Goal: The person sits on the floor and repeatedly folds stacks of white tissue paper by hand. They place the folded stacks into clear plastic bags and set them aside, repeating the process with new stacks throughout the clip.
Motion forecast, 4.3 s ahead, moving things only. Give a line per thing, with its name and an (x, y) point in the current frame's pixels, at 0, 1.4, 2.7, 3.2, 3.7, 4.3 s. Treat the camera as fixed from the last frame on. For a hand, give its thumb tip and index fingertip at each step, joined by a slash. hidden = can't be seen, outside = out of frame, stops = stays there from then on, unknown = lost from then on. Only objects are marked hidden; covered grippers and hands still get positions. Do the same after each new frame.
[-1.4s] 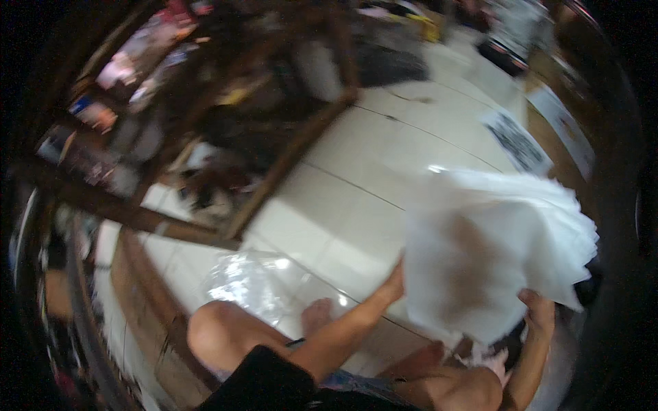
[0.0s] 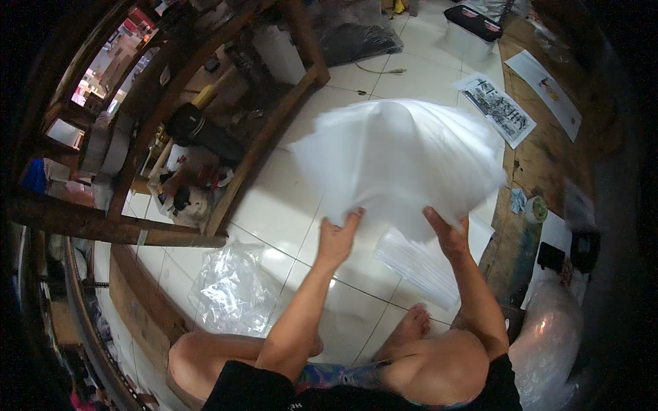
stack of white sheets: (396, 164) (330, 171) (333, 197) (343, 179) (359, 181) (366, 173)
left hand: (364, 212)/(361, 209) (286, 225)/(283, 191) (317, 212)/(315, 219) (336, 208)/(325, 199) (342, 202)/(332, 195) (336, 190)/(330, 185)
right hand: (428, 213)/(439, 189) (366, 221)/(345, 197) (361, 196)/(370, 176) (362, 206)/(378, 178) (371, 208)/(384, 185) (381, 207)/(385, 188)

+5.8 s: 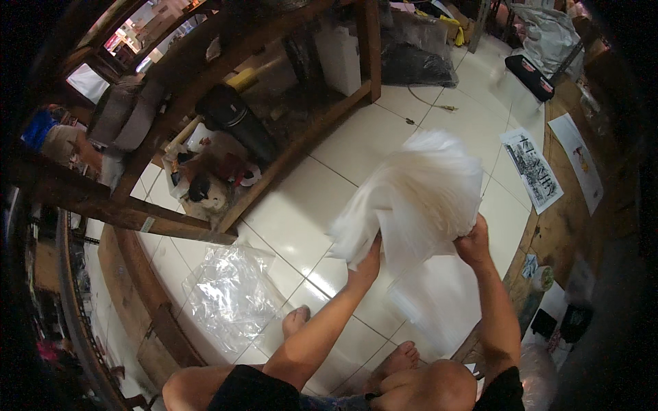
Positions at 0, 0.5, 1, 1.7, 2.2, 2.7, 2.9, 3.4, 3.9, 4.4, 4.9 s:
stack of white sheets: (413, 197) (443, 221) (554, 217) hidden hidden hidden hidden hidden hidden hidden hidden
left hand: (374, 246)/(373, 230) (316, 180)/(284, 147) (512, 248)/(533, 167) unknown
right hand: (445, 228)/(449, 207) (476, 227)/(476, 207) (533, 234)/(531, 228) unknown

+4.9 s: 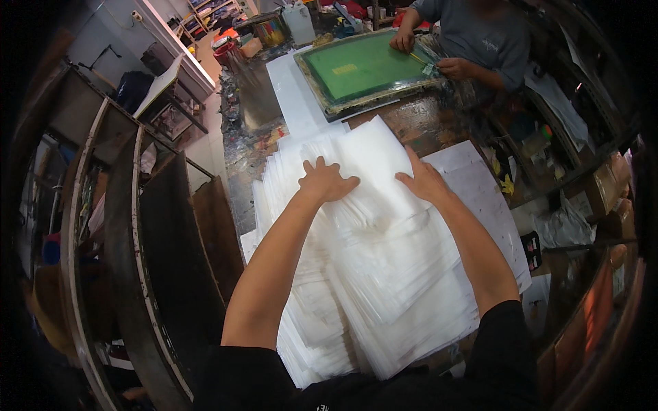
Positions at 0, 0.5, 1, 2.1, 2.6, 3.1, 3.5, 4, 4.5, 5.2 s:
left hand: (357, 182)/(331, 168) (344, 200)/(322, 185) (357, 211)/(334, 187) (336, 215)/(317, 188) (348, 212)/(326, 183) (344, 213)/(326, 187) (334, 217)/(319, 189) (322, 211)/(314, 183) (419, 401)/(429, 391) (385, 335)/(378, 333)
right hand: (400, 176)/(405, 152) (382, 201)/(391, 177) (377, 204)/(387, 176) (369, 259)/(390, 223) (371, 259)/(389, 220) (352, 244)/(363, 210) (345, 248)/(353, 216) (351, 265)/(359, 226) (467, 368)/(469, 364) (381, 349)/(400, 339)

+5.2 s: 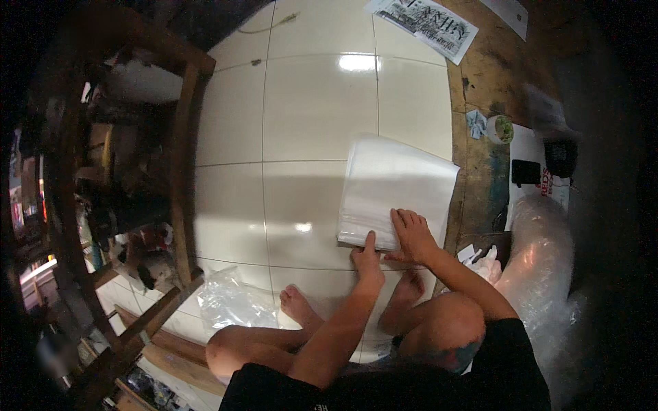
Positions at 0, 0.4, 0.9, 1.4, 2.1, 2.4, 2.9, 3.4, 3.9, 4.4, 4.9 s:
stack of white sheets: (396, 195) (394, 187) (390, 174) (394, 158) (405, 156) (406, 153) (326, 199) (278, 207) (380, 202) (385, 183) (397, 181)
left hand: (369, 233)/(364, 237) (382, 215)/(372, 211) (377, 198)/(374, 188) (383, 175)/(372, 177) (384, 172)/(392, 164) (270, 203)/(289, 202) (289, 207)/(308, 196) (294, 207)/(322, 194) (361, 226)/(349, 212) (365, 210)/(358, 204) (375, 213)/(364, 191)
right hand: (392, 255)/(396, 210) (396, 235)/(393, 210) (391, 219)/(394, 183) (395, 199)/(398, 176) (423, 195)/(426, 174) (465, 157)/(468, 136) (373, 242)/(370, 228) (392, 275)/(375, 240) (412, 221)/(410, 198) (415, 209)/(423, 190) (420, 212)/(431, 190)

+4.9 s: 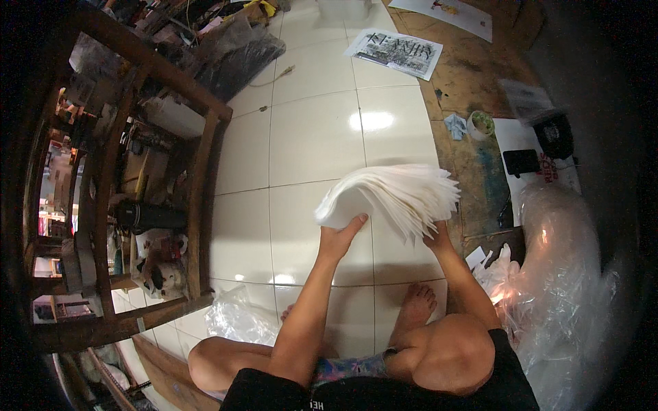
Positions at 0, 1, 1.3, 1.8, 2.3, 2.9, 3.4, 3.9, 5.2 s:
stack of white sheets: (389, 193) (396, 200) (405, 203) (406, 200) (362, 173) (378, 175) (348, 157) (366, 132) hidden
left hand: (363, 215)/(353, 199) (370, 220)/(364, 210) (366, 222)/(358, 214) (363, 215)/(359, 209) (344, 208)/(339, 202) (390, 197)/(378, 112) (356, 147)/(350, 126) (331, 111)/(335, 103) unknown
right hand: (414, 218)/(423, 195) (409, 231)/(418, 208) (405, 230)/(413, 207) (404, 227)/(412, 206) (410, 202)/(414, 177) (410, 161)/(403, 154) (420, 124)/(426, 79) (445, 153)/(412, 147) unknown

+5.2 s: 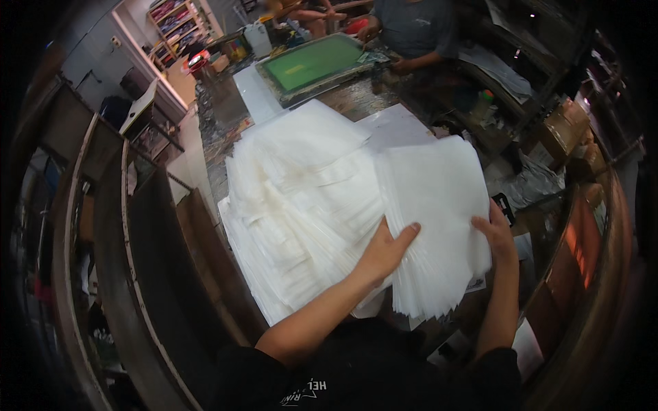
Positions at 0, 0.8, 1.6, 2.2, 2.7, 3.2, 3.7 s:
stack of white sheets: (432, 221) (387, 207) (383, 196) stops
left hand: (417, 224)/(408, 212) (366, 205)/(333, 210) (361, 194)/(348, 175) (316, 173)/(302, 165) (318, 171)/(300, 167) (334, 177)/(315, 158) (347, 174)/(342, 148)
right hand: (475, 220)/(474, 195) (408, 188)/(408, 175) (396, 213)/(394, 187) (374, 225)/(367, 196) (369, 227)/(361, 198) (353, 226)/(350, 197) (393, 268)/(410, 250)

